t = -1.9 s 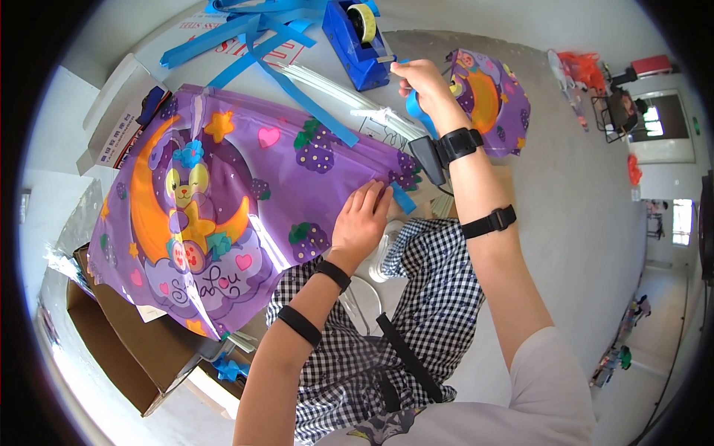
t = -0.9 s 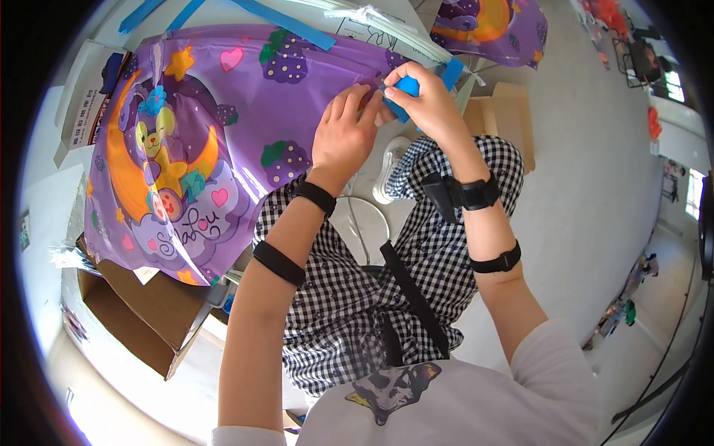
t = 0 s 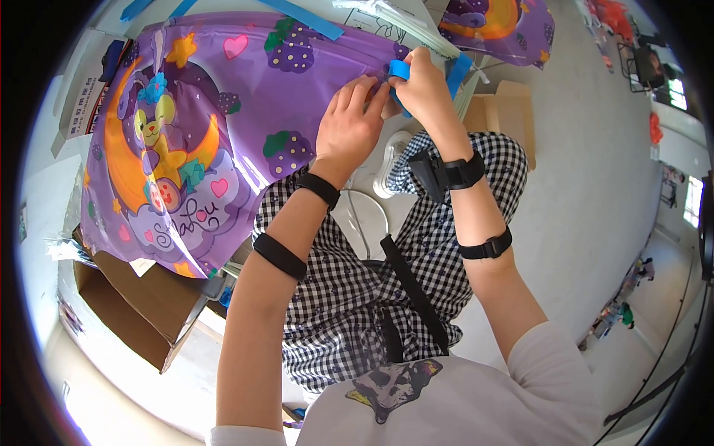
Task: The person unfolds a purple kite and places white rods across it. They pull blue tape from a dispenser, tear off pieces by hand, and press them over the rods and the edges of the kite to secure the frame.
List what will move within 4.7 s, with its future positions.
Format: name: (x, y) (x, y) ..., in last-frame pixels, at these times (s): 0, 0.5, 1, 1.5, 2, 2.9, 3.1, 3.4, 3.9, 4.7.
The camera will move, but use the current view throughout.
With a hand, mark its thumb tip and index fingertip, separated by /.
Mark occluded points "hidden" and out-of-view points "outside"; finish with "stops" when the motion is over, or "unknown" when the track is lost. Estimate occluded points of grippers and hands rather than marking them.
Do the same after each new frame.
bunch of blue ribbons: (399, 70) (392, 62) (409, 66) (490, 141) (460, 229) (215, 318) (223, 315) (261, 302) (370, 242) (436, 201)
left hand: (370, 113)/(387, 84) (371, 111)/(385, 83) (374, 105)/(384, 74) (376, 102)/(387, 69) (389, 162)/(396, 145) (213, 329)/(214, 320) (222, 323)/(225, 317) (261, 312)/(261, 305) (338, 250)/(321, 203) (425, 191)/(415, 146)
right hand: (392, 76)/(408, 64) (398, 72)/(410, 58) (404, 81)/(423, 64) (470, 137)/(483, 131) (437, 234)/(452, 220) (226, 325)/(233, 316) (235, 326)/(241, 314) (279, 316)/(281, 304) (382, 253)/(373, 250) (448, 205)/(439, 197)

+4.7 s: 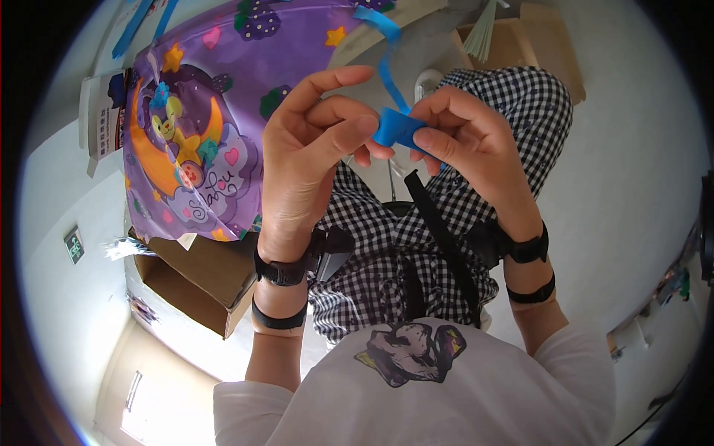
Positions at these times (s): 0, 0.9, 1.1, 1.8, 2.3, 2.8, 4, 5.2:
bunch of blue ribbons: (398, 129) (406, 104) (412, 105) (405, 106) (410, 88) (420, 63) (409, 73) (384, 28)
left hand: (364, 118)/(361, 74) (385, 113)/(371, 71) (382, 116)/(377, 96) (377, 117)/(375, 103) (385, 111)/(388, 103) (391, 78)/(370, 56) (378, 60)/(365, 35) (351, 15)/(340, 4)
right hand: (416, 132)/(409, 125) (407, 117)/(413, 106) (408, 120)/(414, 106) (417, 106)/(410, 95) (429, 76)/(407, 73) (424, 78)/(423, 61) (425, 96)/(412, 79) (381, 10)/(379, 27)

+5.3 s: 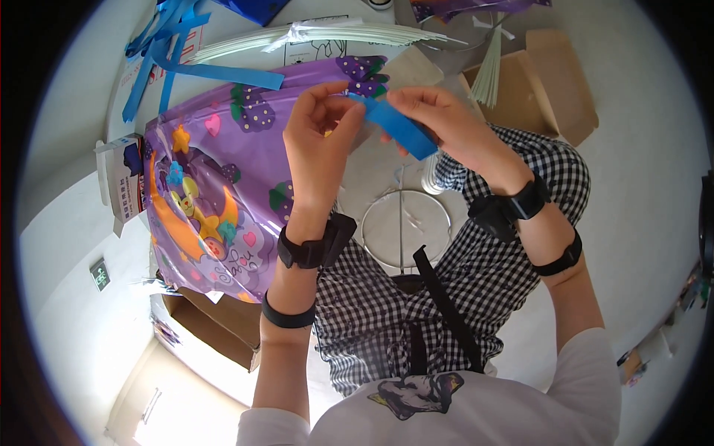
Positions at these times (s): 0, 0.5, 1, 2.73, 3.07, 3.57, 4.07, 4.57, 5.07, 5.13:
purple cartoon kite: (229, 184) (229, 184) (229, 184) (236, 200) (239, 203) (240, 211) stops
bunch of blue ribbons: (395, 125) (398, 116) (391, 110) (413, 119) (407, 117) (409, 138) (403, 148) (395, 155) (389, 160) (391, 161)
left hand: (357, 106)/(344, 86) (360, 92)/(342, 78) (390, 122)/(368, 113) (348, 139)/(350, 130) (354, 140)/(356, 101) (353, 173)/(353, 134) (347, 180)/(352, 149) (341, 175)/(347, 152) (345, 170)/(359, 135) (345, 170)/(359, 135)
right hand: (392, 102)/(388, 121) (395, 83)/(378, 96) (402, 74)/(379, 83) (389, 109)/(383, 108) (388, 108)/(383, 107) (387, 133)/(382, 127) (386, 146)/(364, 126) (377, 143)/(385, 136) (371, 147)/(383, 138) (371, 149)/(381, 139)

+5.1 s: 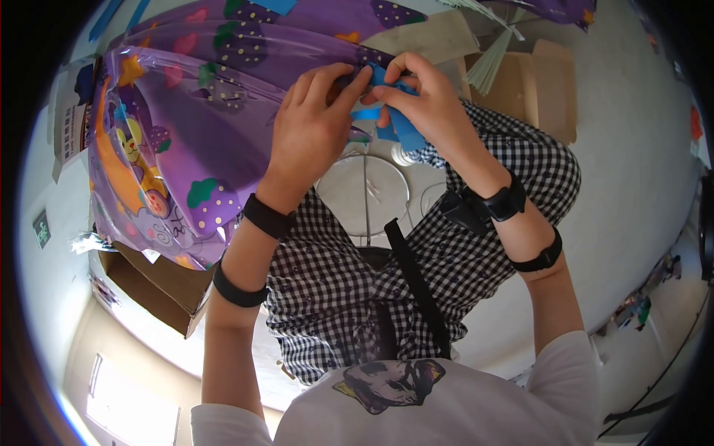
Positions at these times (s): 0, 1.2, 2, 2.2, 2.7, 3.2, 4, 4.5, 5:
bunch of blue ribbons: (396, 109) (387, 92) (382, 93) (383, 93) (384, 96) (413, 110) (559, 207) (647, 210) outside
left hand: (336, 111)/(367, 72) (331, 103)/(355, 72) (330, 106)/(350, 77) (329, 106)/(351, 77) (331, 108)/(364, 72) (339, 98)/(356, 71) (325, 95)/(350, 66) (341, 106)/(352, 73) (365, 109)/(373, 74)
right hand: (378, 90)/(391, 83) (404, 106)/(375, 72) (401, 110)/(375, 72) (402, 111)/(375, 73) (401, 111)/(376, 73) (411, 109)/(415, 77) (606, 229)/(607, 214) unknown

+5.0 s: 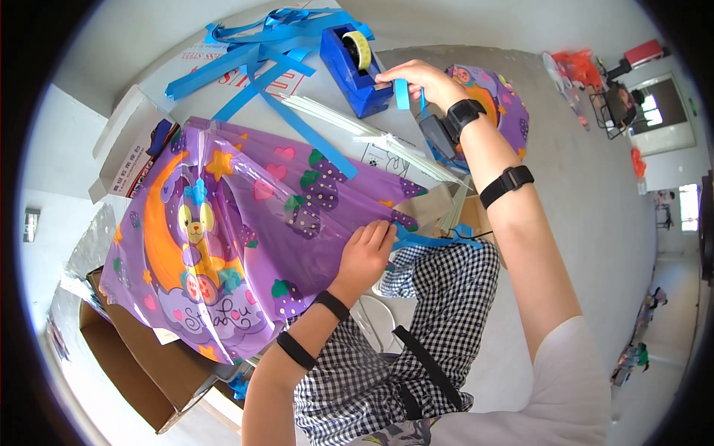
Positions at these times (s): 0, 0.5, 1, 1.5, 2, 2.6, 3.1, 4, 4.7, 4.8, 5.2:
bunch of blue ribbons: (411, 98) (401, 91) (409, 109) (398, 121) (424, 194) (412, 215) (406, 212) (406, 219) (406, 227) (407, 229) (410, 233)
left hand: (385, 248)/(393, 226) (384, 247)/(391, 226) (382, 247)/(391, 226) (381, 248)/(390, 227) (377, 242)/(389, 223) (376, 243)/(385, 229) (379, 240)/(385, 229) (384, 235)/(388, 227) (375, 231)/(382, 221) (376, 230)/(383, 218) (377, 229)/(383, 214)
right hand: (376, 78)/(378, 82) (374, 71)/(375, 76) (385, 84)/(387, 91) (379, 92)/(381, 98) (412, 188)/(410, 183) (390, 220)/(405, 206) (389, 218)/(406, 205) (396, 203)/(406, 201) (396, 204)/(399, 197) (396, 202)/(397, 196) (392, 215)/(408, 219)

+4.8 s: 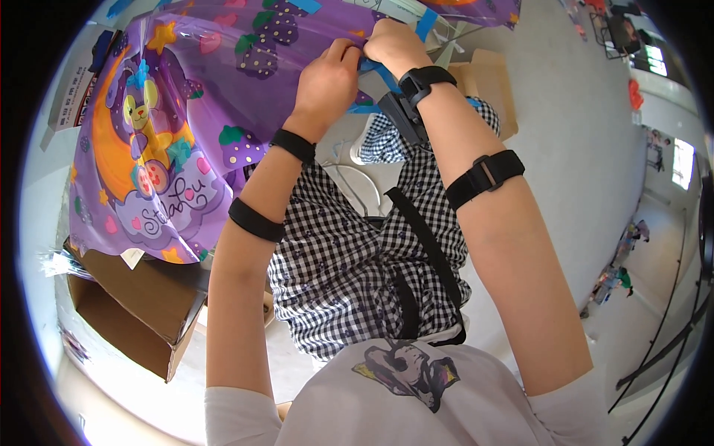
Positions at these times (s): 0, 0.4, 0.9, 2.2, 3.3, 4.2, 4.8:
purple cartoon kite: (273, 31) (273, 31) (273, 31) (277, 33) (264, 30) (245, 66) (249, 63)
bunch of blue ribbons: (388, 76) (392, 82) (392, 70) (439, 51) (417, 50) (418, 43) (406, 46)
left hand: (350, 71)/(358, 57) (350, 71)/(357, 54) (345, 71)/(356, 54) (354, 53)/(363, 32) (365, 39)/(369, 33) (360, 51)/(360, 58) (359, 51)/(356, 58)
right hand: (373, 45)/(374, 41) (369, 61)/(389, 66) (378, 67)/(384, 78) (437, 45)/(428, 50) (420, 28)/(409, 35) (417, 33)/(406, 39) (392, 45)/(383, 38)

